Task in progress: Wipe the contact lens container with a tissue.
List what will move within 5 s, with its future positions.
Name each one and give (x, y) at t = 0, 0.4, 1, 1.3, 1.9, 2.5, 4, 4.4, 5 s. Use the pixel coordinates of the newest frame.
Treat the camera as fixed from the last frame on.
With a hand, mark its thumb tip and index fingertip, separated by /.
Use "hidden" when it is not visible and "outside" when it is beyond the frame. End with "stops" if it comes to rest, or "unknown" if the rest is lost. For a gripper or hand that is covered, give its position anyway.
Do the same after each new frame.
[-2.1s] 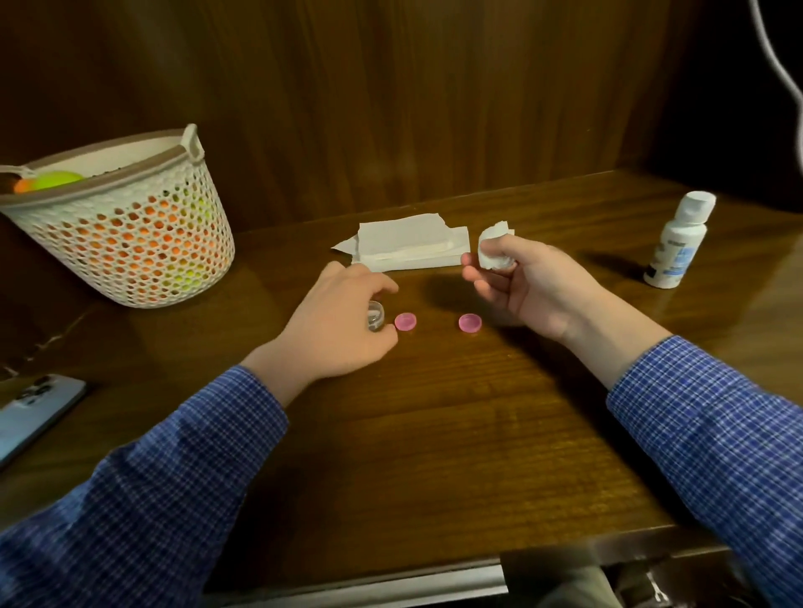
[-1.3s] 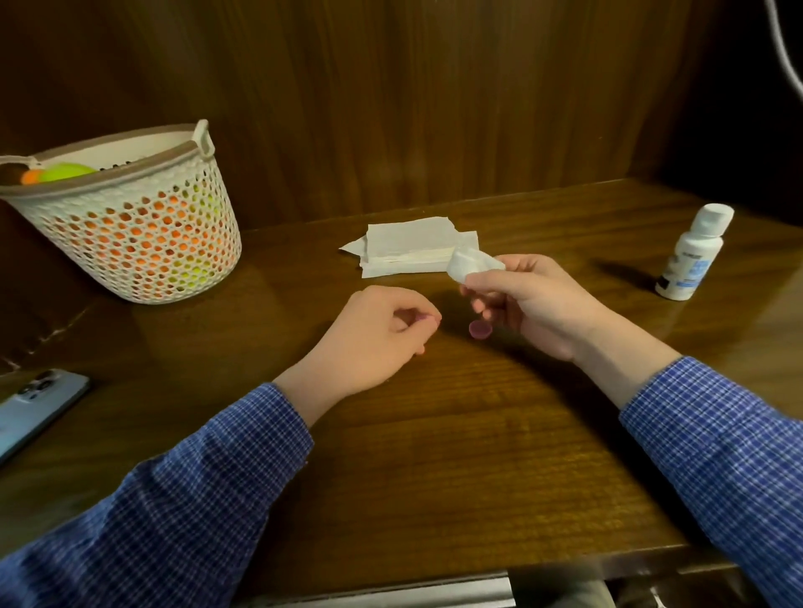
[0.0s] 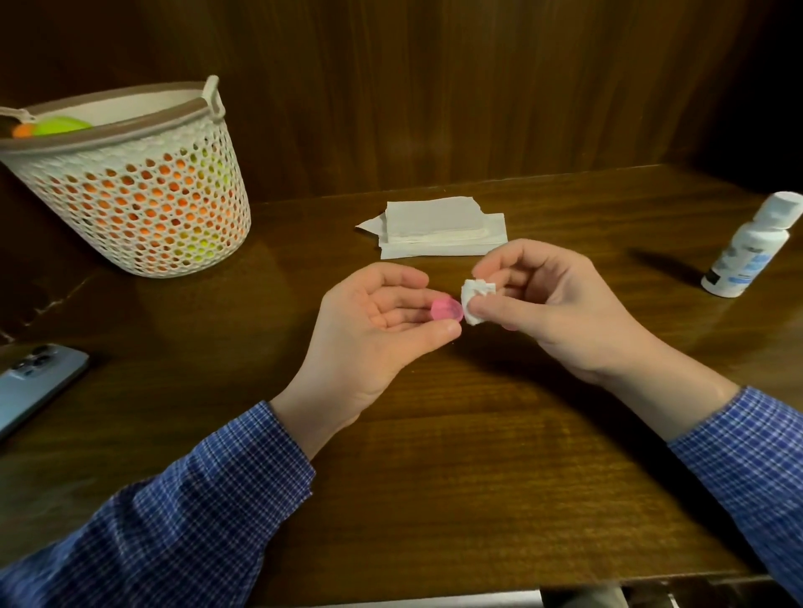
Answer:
pink lens case cap: (445, 310) (448, 313) (448, 321) (448, 324) (447, 323) (447, 315) (452, 306) (457, 294) (469, 318)
small folded white tissue: (477, 298) (473, 298) (470, 310) (470, 311) (464, 311) (464, 311) (520, 244) (531, 244) (509, 260)
left hand: (456, 331)/(432, 279) (454, 335)/(449, 292) (455, 340)/(459, 304) (456, 346)/(460, 309) (454, 344)/(458, 310) (448, 330)/(464, 306) (446, 312)/(463, 286) (466, 300)/(467, 274) (444, 294)/(440, 260)
right hand: (473, 307)/(471, 281) (468, 305)/(462, 273) (455, 320)/(458, 310) (449, 320)/(456, 312) (447, 320)/(453, 312) (462, 315)/(460, 303) (507, 255)/(491, 247) (520, 250)/(509, 242) (496, 265)/(494, 268)

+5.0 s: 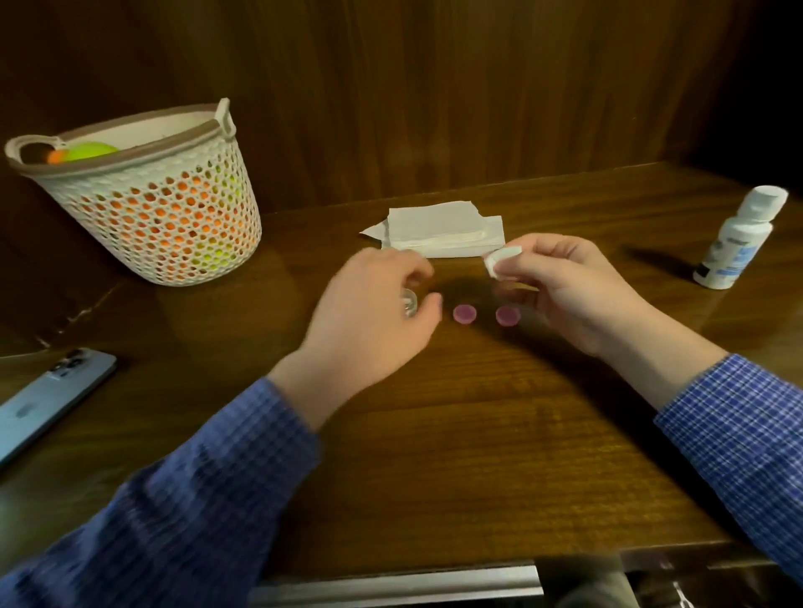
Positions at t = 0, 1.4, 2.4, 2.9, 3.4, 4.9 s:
small folded white tissue: (501, 259) (409, 332) (408, 353) (406, 355) (409, 353) (423, 327)
clear two-well contact lens case: hidden (363, 353) (380, 370) (376, 371) (371, 358) (383, 350)
left hand: (440, 292)/(436, 261) (372, 352)/(357, 360) (378, 375)/(368, 376) (371, 371)/(385, 338) (386, 362)/(370, 368) (387, 362)/(381, 329)
right hand: (489, 264)/(486, 267) (384, 339)/(376, 334) (382, 355)/(370, 365) (379, 358)/(370, 366) (381, 358)/(377, 361) (409, 340)/(398, 329)

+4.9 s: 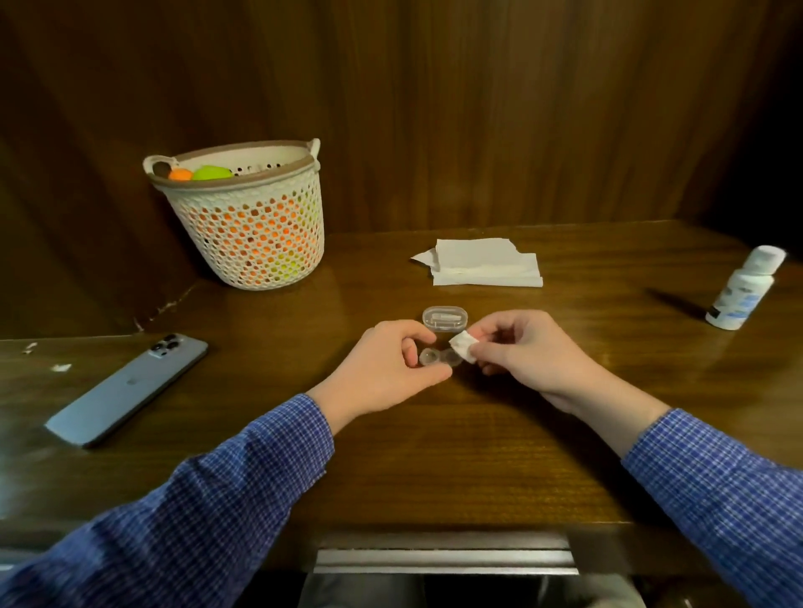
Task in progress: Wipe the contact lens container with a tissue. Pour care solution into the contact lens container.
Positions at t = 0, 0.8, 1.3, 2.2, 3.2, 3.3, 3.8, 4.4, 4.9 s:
small folded white tissue: (464, 346) (416, 312) (385, 290) stops
white care solution bottle: (744, 290) (744, 290) (744, 290) (487, 298) (512, 281) (511, 281) (496, 303) (481, 303) (478, 304)
left hand: (448, 365)/(441, 339) (412, 270)/(395, 252) (657, 287)/(659, 287) (479, 235)/(485, 253) (455, 294)/(471, 318) (449, 301)/(462, 323) (440, 372)/(442, 328) stops
right hand: (467, 349)/(459, 339) (604, 342)/(600, 332) (711, 303)/(771, 288) (477, 306)/(473, 301) (522, 272)/(493, 267) (521, 271)/(493, 270) (489, 279)/(482, 297) (465, 283)/(463, 301) (457, 283)/(454, 289)

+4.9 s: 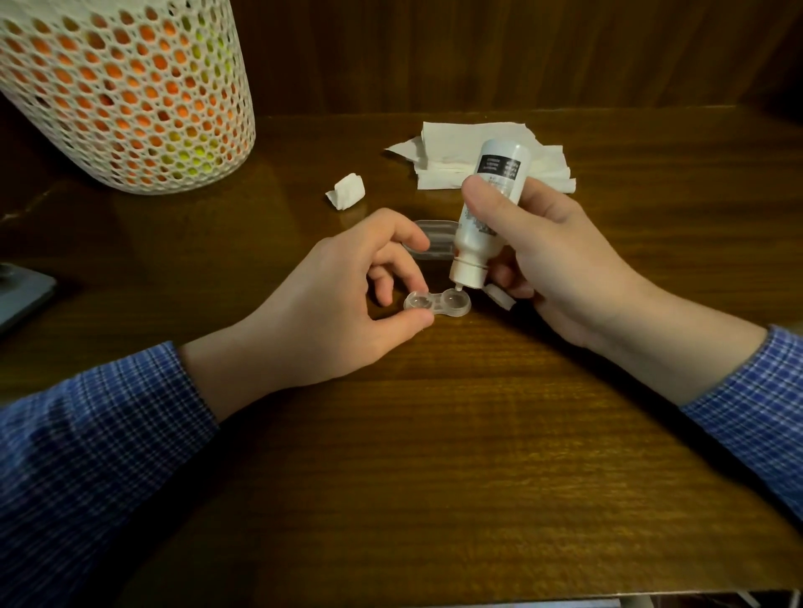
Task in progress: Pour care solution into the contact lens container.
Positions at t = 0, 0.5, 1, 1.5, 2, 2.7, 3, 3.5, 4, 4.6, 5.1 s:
left hand: (437, 314)/(433, 243) (437, 313)/(432, 249) (435, 316)/(433, 250) (433, 313)/(431, 251) (435, 311)/(427, 253) (435, 308)/(426, 254) (433, 312)/(428, 255) (432, 310)/(426, 257) stops
right hand: (465, 172)/(457, 184) (458, 183)/(451, 187) (459, 184)/(450, 186) (465, 185)/(457, 199) (472, 179)/(469, 202) stops

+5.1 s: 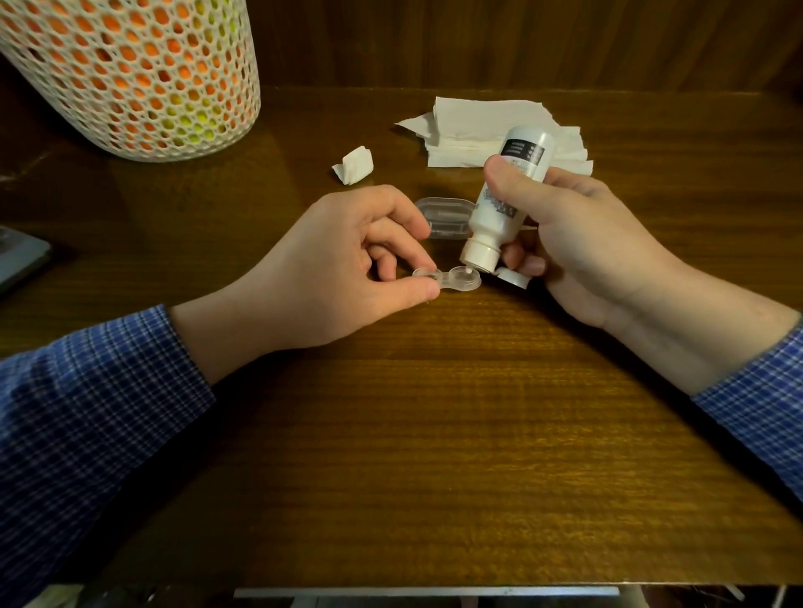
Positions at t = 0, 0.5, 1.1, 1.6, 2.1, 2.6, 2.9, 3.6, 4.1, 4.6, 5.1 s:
clear two-well contact lens case: (447, 278) (446, 279) (447, 279) (446, 279) (446, 280) (446, 280) (446, 280) (446, 280) (445, 281) (446, 283) (457, 300)
white care solution bottle: (508, 197) (507, 197) (507, 197) (511, 195) (508, 197) (508, 197) (506, 198) (506, 199) (509, 197) (521, 194) (533, 192)
left hand: (435, 286)/(430, 237) (435, 285)/(430, 238) (436, 287)/(431, 238) (437, 288)/(433, 237) (436, 289)/(431, 238) (435, 287)/(430, 236) (436, 288)/(432, 236) (436, 288)/(432, 237) (434, 289)/(433, 237) (443, 307)/(441, 236) (418, 321)/(451, 239)
right hand: (484, 158)/(479, 181) (480, 162)/(478, 184) (479, 163)/(477, 185) (481, 160)/(478, 185) (483, 163)/(478, 185) (480, 164)/(475, 185) (480, 163)/(476, 183) (479, 164)/(477, 188) (482, 161)/(478, 194) (505, 151)/(496, 195) (520, 137)/(507, 190)

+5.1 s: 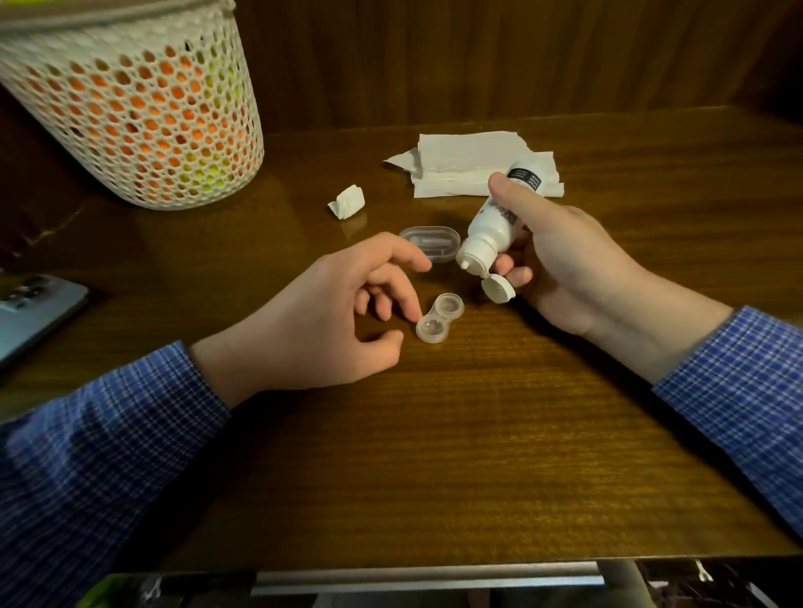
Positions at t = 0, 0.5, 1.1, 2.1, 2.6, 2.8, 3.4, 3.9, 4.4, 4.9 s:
clear two-well contact lens case: (439, 317) (467, 317) (457, 304) stops
white care solution bottle: (499, 218) (523, 207) (514, 214) (501, 222) stops
left hand: (406, 337)/(430, 264) (469, 327)/(461, 247) (461, 313)/(450, 230) (458, 307)/(443, 237) stops
right hand: (482, 174)/(478, 218) (509, 165)/(500, 201) (492, 180)/(494, 210) (475, 192)/(474, 201) (474, 194)/(472, 207) (472, 194)/(471, 205) (479, 188)/(478, 211) (479, 188)/(478, 204) (475, 192)/(477, 207) (480, 188)/(481, 212)

